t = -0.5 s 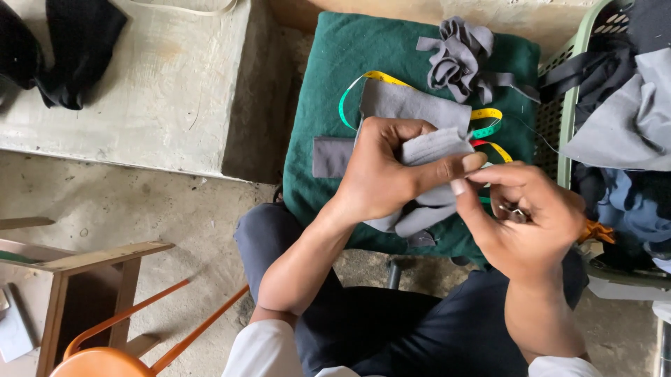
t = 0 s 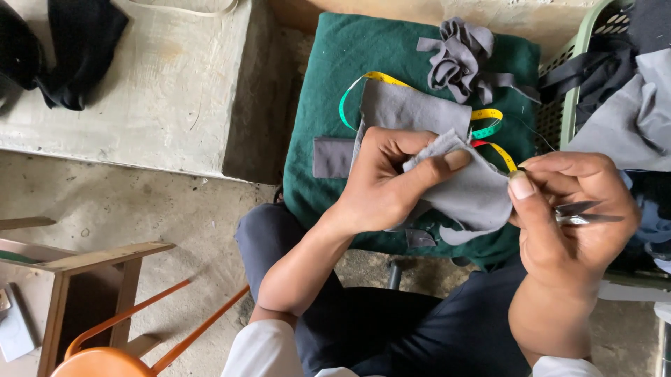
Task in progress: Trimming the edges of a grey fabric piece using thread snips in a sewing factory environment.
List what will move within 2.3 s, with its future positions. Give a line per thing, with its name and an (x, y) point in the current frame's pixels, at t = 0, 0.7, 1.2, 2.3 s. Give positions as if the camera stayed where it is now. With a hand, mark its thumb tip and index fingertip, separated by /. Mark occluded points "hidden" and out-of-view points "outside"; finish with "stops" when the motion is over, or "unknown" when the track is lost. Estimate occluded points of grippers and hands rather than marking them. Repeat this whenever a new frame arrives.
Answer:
small grey fabric piece: (461, 191) (472, 211) (473, 211) (476, 220)
metal thread snips: (579, 215) (560, 232) (555, 235) hidden
left hand: (463, 156)/(437, 186) (480, 197)/(440, 222) (480, 207)/(469, 220) (482, 217)/(473, 228)
right hand: (520, 175)/(532, 170) (520, 194)/(518, 232) (516, 197)/(503, 220) (526, 202)/(505, 199)

